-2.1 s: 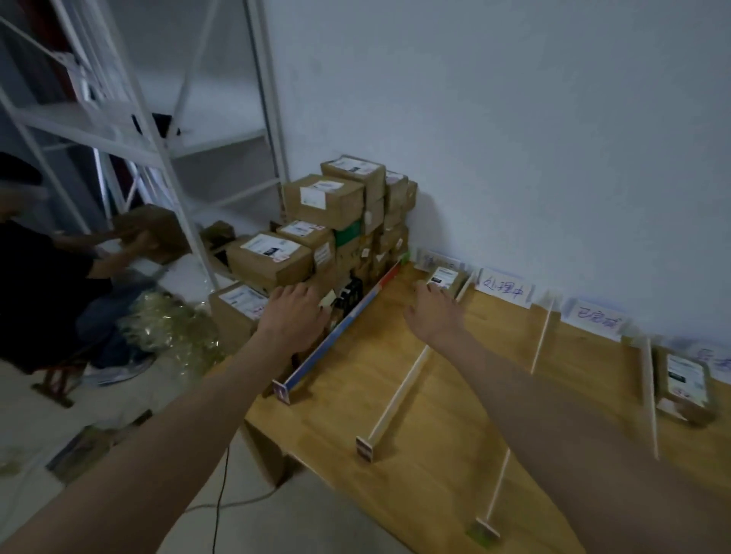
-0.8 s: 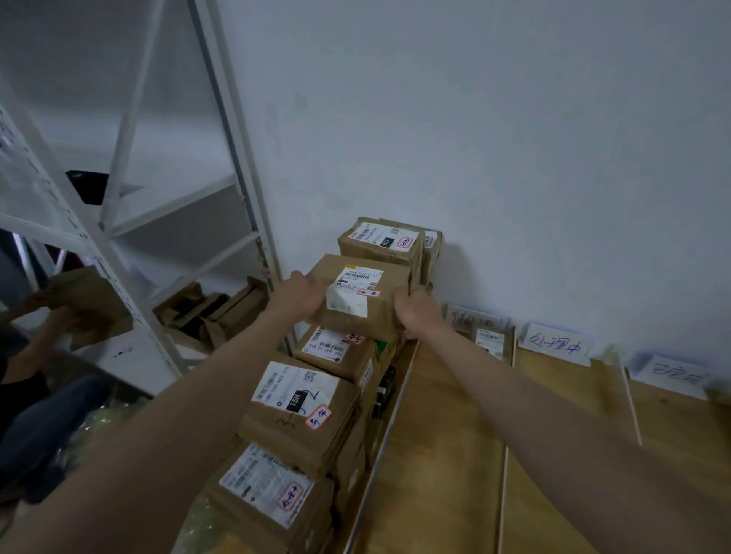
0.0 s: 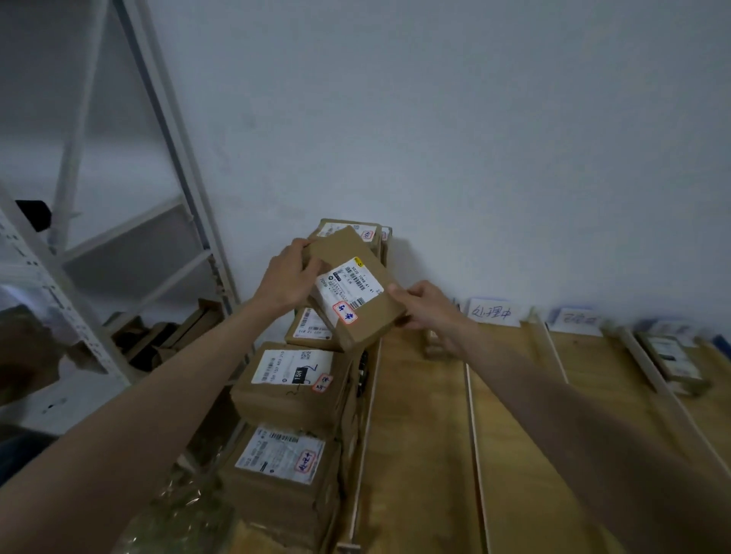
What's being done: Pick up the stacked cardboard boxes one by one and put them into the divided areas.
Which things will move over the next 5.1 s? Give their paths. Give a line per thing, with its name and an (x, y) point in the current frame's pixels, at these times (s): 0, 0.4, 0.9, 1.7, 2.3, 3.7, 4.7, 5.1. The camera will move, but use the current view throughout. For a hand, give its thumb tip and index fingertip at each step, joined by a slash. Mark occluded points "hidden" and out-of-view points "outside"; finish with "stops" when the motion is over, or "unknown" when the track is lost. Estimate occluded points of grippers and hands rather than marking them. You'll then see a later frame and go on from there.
cardboard box with yellow-marked label: (352, 288) (423, 345) (647, 481) outside outside outside (725, 371) (729, 372)
left hand: (318, 254)/(312, 243) (391, 302)/(379, 288) (539, 422)/(512, 390) outside outside outside/(709, 396) (718, 408)/(688, 400) outside/(700, 388)
right hand: (390, 283)/(401, 294) (468, 343)/(469, 356) outside outside outside outside outside outside

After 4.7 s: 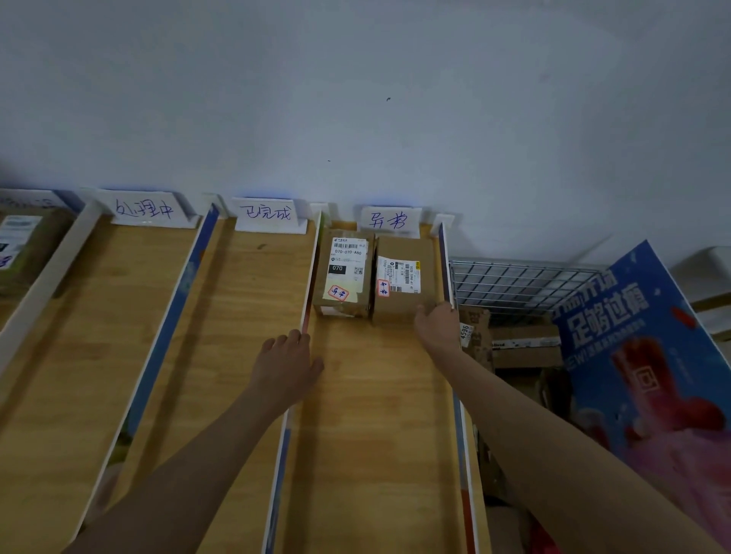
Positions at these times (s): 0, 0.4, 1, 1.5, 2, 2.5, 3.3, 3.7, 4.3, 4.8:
left hand: (320, 351)/(306, 337) (315, 345)/(299, 329) outside outside unknown
right hand: (422, 306)/(437, 308) (410, 309)/(421, 297) (117, 373)/(159, 327) outside outside outside outside outside unknown

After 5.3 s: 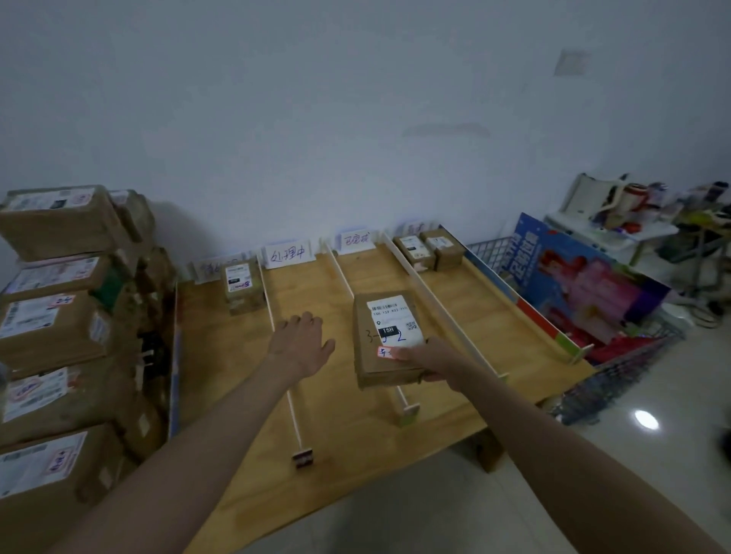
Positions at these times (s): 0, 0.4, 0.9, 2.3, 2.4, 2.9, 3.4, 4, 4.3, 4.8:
cardboard box with handwritten 3-2: (391, 338) (474, 333) (506, 307) (452, 281) (449, 281) stops
left hand: (335, 336)/(318, 321) (424, 340)/(402, 326) (464, 314)/(444, 304) (435, 291)/(419, 289) (435, 293)/(419, 291) (434, 296)/(418, 294) (434, 281)/(416, 282) (383, 275)/(359, 279) (327, 322)/(300, 330) (225, 354)/(196, 365)
right hand: (389, 352)/(402, 353) (479, 344)/(490, 345) (511, 315)/(518, 322) (460, 285)/(464, 287) (458, 285)/(462, 287) (452, 284)/(457, 285) (465, 258)/(462, 259) (414, 246)/(402, 234) (372, 278)/(361, 266) (281, 302)/(277, 290)

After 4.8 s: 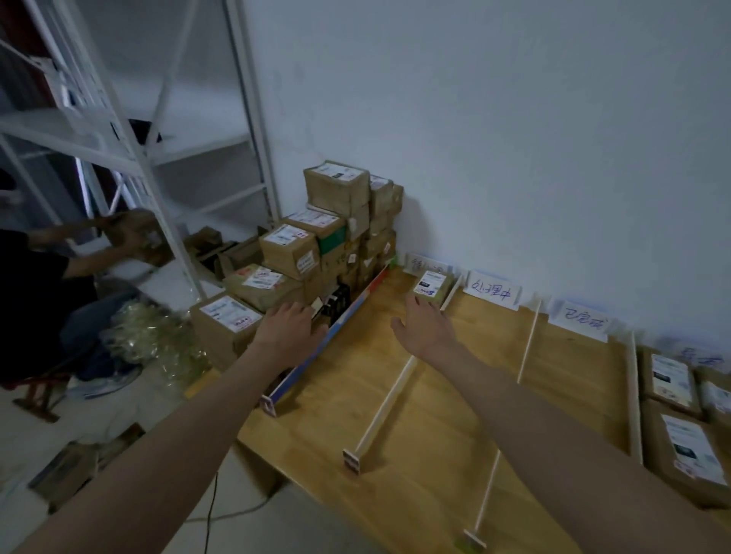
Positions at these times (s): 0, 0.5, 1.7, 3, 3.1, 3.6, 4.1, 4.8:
cardboard box with 032 label: (337, 186) (337, 186) (331, 183) (335, 201) (348, 210) (432, 301) (543, 381) (583, 401)
left hand: (324, 322)/(311, 317) (283, 252)/(274, 243) (307, 169)/(306, 178) (319, 163)/(327, 168) (324, 165)/(336, 178) (387, 271)/(393, 265) (480, 345)/(476, 330) (518, 356)/(504, 342)
right hand: (394, 314)/(404, 303) (349, 240)/(358, 237) (326, 192)/(339, 188) (336, 186)/(348, 208) (352, 196)/(361, 217) (439, 298)/(444, 316) (568, 386)/(573, 408) (609, 403)/(608, 427)

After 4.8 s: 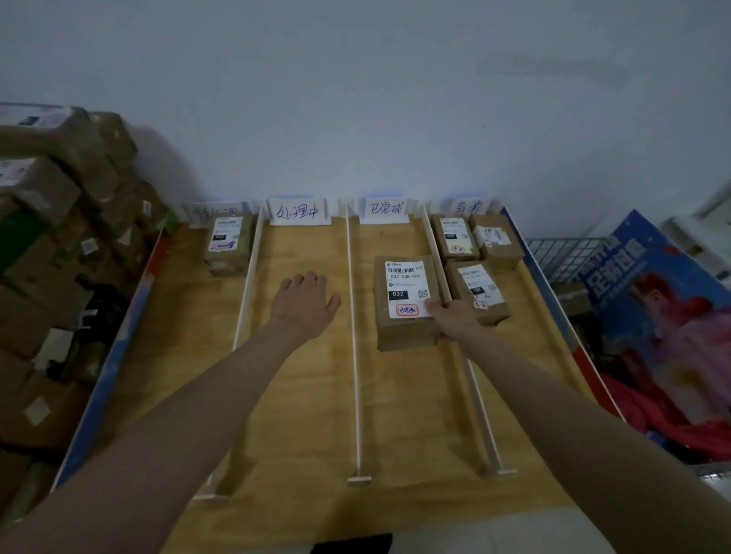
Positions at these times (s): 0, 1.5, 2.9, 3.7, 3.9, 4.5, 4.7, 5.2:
cardboard box with 032 label: (407, 300) (371, 237) stops
left hand: (337, 292)/(321, 281) (338, 258)/(326, 256) (140, 293)/(126, 288) outside outside outside outside outside
right hand: (425, 296)/(431, 313) (386, 235)/(389, 247) (227, 252)/(245, 236) outside outside outside outside outside

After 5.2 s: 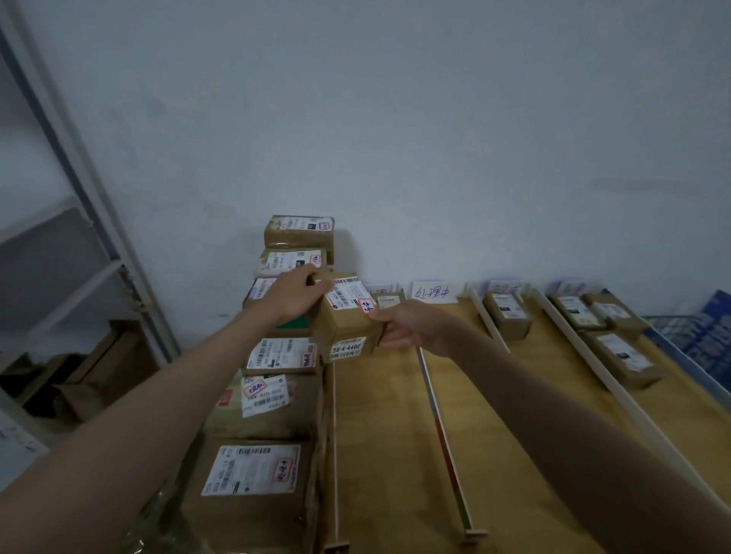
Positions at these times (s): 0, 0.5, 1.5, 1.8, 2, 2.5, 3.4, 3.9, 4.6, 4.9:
small cardboard box with side barcode sticker: (346, 316) (458, 353) outside outside outside (716, 365) (656, 350) (665, 349) stops
left hand: (331, 280)/(325, 277) (423, 327)/(404, 323) (708, 419)/(667, 402) (718, 395)/(686, 387) (708, 380)/(679, 374) (670, 359)/(643, 355) (650, 366)/(627, 366) (655, 358)/(627, 354) (638, 350)/(601, 341) (600, 409)/(553, 402)
right hand: (368, 314)/(368, 320) (482, 358)/(479, 363) outside outside outside outside (674, 356)/(666, 360) (690, 343)/(682, 344) (666, 322)/(644, 312) (632, 358)/(602, 339)

